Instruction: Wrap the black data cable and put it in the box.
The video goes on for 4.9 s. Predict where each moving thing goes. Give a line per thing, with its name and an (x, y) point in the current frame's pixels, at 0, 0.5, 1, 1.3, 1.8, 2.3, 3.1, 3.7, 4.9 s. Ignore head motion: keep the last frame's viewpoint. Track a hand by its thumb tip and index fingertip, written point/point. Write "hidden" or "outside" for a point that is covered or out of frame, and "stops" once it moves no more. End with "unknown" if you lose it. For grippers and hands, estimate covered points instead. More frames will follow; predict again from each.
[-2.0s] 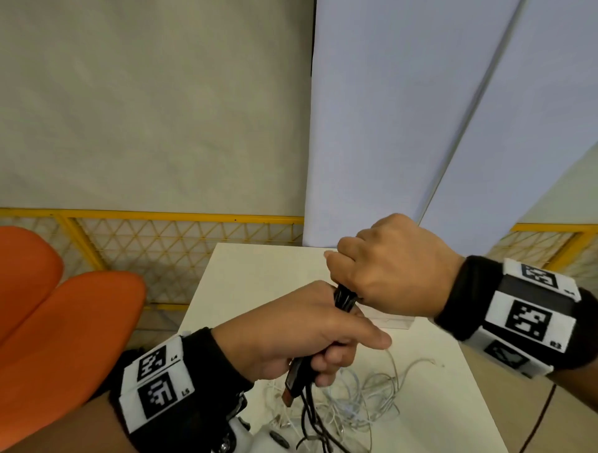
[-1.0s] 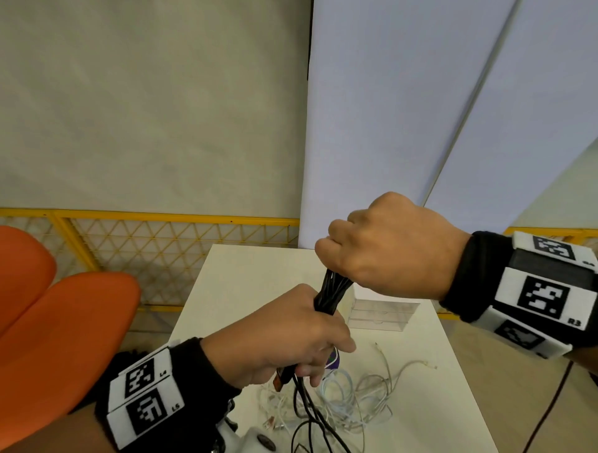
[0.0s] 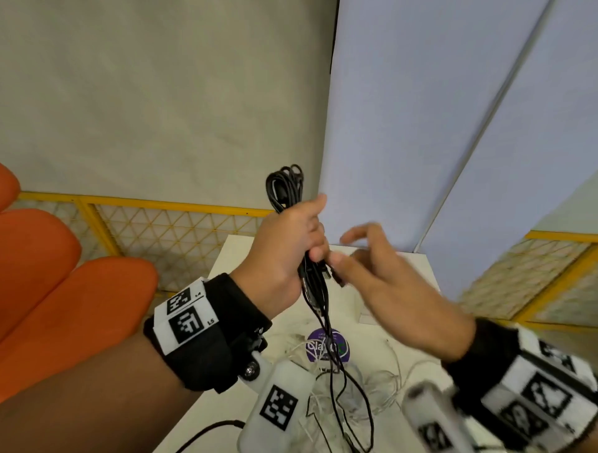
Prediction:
black data cable bundle: (303, 245) (298, 237) (330, 248) (324, 257) (327, 272) (340, 303) (328, 332) (330, 357) (346, 347)
left hand: (329, 199)/(306, 229) (319, 184)/(303, 216) (359, 205)/(341, 245) (351, 204)/(339, 243) (379, 251)/(343, 266) (376, 360)/(334, 327) (323, 359)/(303, 362) (340, 395)/(317, 379) (388, 388)/(330, 375)
right hand: (329, 256)/(338, 245) (341, 307)/(372, 340) (344, 272)/(366, 318) (349, 299)/(379, 333) (362, 328)/(410, 352) (414, 317)/(471, 332) (436, 284)/(492, 299) (351, 402)/(317, 312) (375, 342)/(365, 337)

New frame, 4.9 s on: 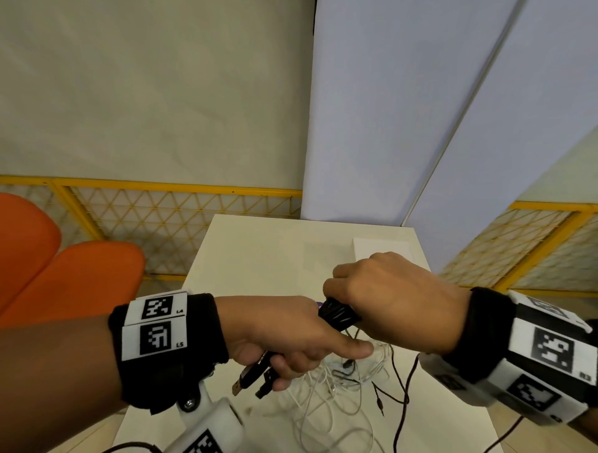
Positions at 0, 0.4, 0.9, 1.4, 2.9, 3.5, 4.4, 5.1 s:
black data cable bundle: (332, 319) (329, 327) (331, 321) (337, 312) (286, 252) (296, 219) (310, 198) (318, 218)
left hand: (373, 356)/(314, 346) (339, 378)/(306, 353) (342, 368)/(307, 353) (347, 356)/(323, 337) (324, 218)/(299, 242) (320, 170)/(296, 192) (335, 217)/(316, 208) (338, 141)/(331, 207)
right hand: (361, 313)/(351, 308) (342, 333)/(361, 322) (356, 328)/(368, 313) (362, 326)/(372, 302) (364, 233)/(391, 277) (332, 311)/(325, 332) (352, 173)/(353, 230) (352, 185)/(335, 226)

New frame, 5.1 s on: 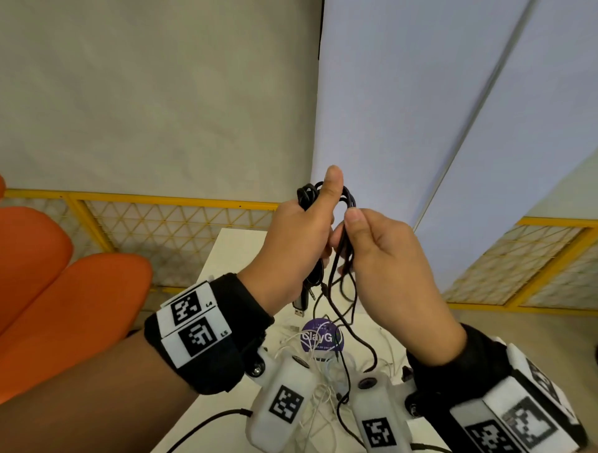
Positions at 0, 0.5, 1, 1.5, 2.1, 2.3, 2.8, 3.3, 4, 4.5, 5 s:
black data cable bundle: (320, 238) (316, 251) (315, 244) (314, 237) (308, 209) (281, 198) (299, 233) (357, 252) (363, 257) (373, 252) (361, 248)
left hand: (339, 166)/(332, 227) (373, 184)/(361, 228) (340, 171)/(327, 217) (358, 187)/(324, 221) (351, 150)/(324, 184) (310, 122)/(286, 162) (335, 203)/(305, 210) (393, 238)/(396, 246) (379, 290)/(388, 284) (371, 290)/(373, 303) (377, 270)/(368, 290)
right hand: (352, 207)/(337, 247) (338, 229)/(319, 239) (323, 228)/(330, 268) (324, 248)/(335, 274) (321, 257)/(323, 240) (332, 293)/(348, 324) (362, 387)/(364, 330) (326, 213)/(320, 206) (338, 202)/(346, 236) (344, 189)/(378, 224) (333, 186)/(339, 220)

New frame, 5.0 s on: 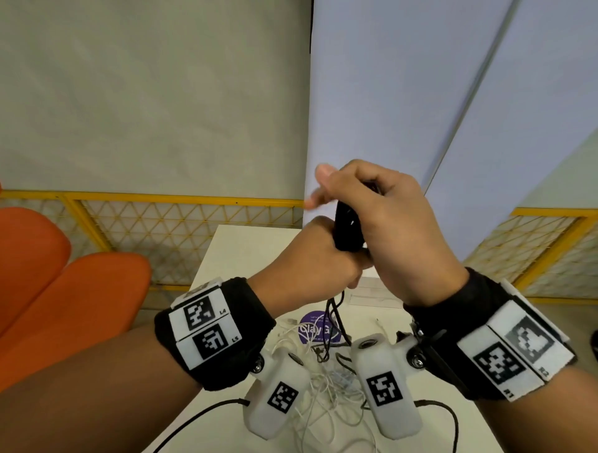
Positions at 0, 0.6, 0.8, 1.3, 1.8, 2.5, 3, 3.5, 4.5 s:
black data cable bundle: (349, 235) (283, 210) (275, 211) (303, 229) (294, 262) (306, 318) (308, 340) (305, 367) (318, 380)
left hand: (366, 257)/(357, 276) (320, 173)/(302, 209) (316, 181)/(282, 211) (340, 202)/(311, 228) (345, 254)/(298, 268) (293, 347)/(276, 326) (305, 381)/(291, 375) (315, 405)/(295, 387) (337, 421)/(308, 406)
right hand: (319, 174)/(326, 208) (346, 281)/(373, 321) (364, 315)/(387, 374) (311, 274)/(313, 299) (337, 311)/(381, 332) (402, 314)/(448, 321) (381, 343)/(383, 316) (319, 370)/(305, 350) (320, 394)/(321, 384)

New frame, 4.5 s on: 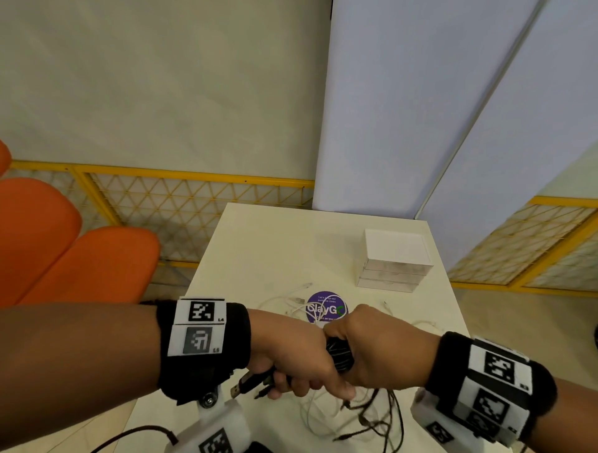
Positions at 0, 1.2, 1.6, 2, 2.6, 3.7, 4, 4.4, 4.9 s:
black data cable bundle: (332, 357) (326, 345) (324, 310) (299, 268) (292, 210) (316, 222) (326, 241) (320, 240) (322, 234)
left hand: (350, 397)/(322, 381) (348, 388)/(326, 364) (350, 336)/(321, 328) (344, 260)/(307, 272) (324, 182)/(301, 199) (342, 237)/(329, 231) (356, 273)/(352, 246) (370, 261)/(348, 253) (358, 250)/(343, 240)
right hand: (333, 370)/(334, 361) (327, 347)/(335, 332) (347, 319)/(391, 322) (363, 244)/(390, 279) (367, 248)/(350, 268) (359, 193)/(366, 236) (364, 197)/(364, 238) (355, 208)/(345, 239) (354, 205)/(344, 231)

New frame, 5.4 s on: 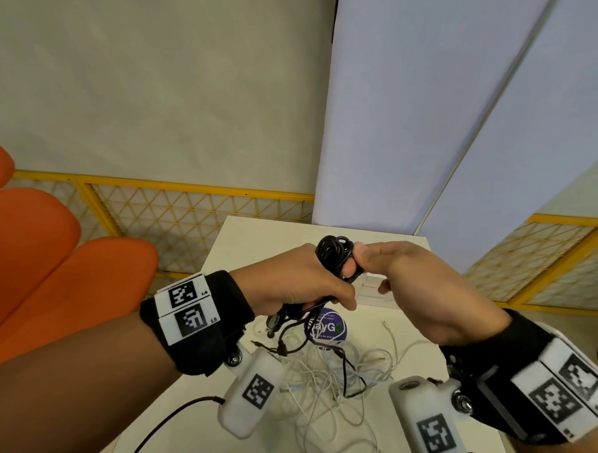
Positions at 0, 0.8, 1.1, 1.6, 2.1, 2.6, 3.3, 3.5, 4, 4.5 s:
black data cable bundle: (322, 271) (348, 263) (349, 263) (341, 272) (335, 276) (296, 249) (305, 250) (303, 249) (296, 245) (326, 293)
left hand: (358, 307)/(343, 286) (345, 272)/(361, 279) (356, 291)/(376, 278) unknown
right hand: (352, 244)/(345, 278) (316, 247)/(306, 236) (316, 251)/(300, 232) (305, 259)/(321, 270) (298, 260)/(316, 268) (305, 296)/(297, 285) (316, 318)/(312, 310) (309, 296)/(314, 310) (330, 300)/(337, 325) (343, 357)/(377, 385)

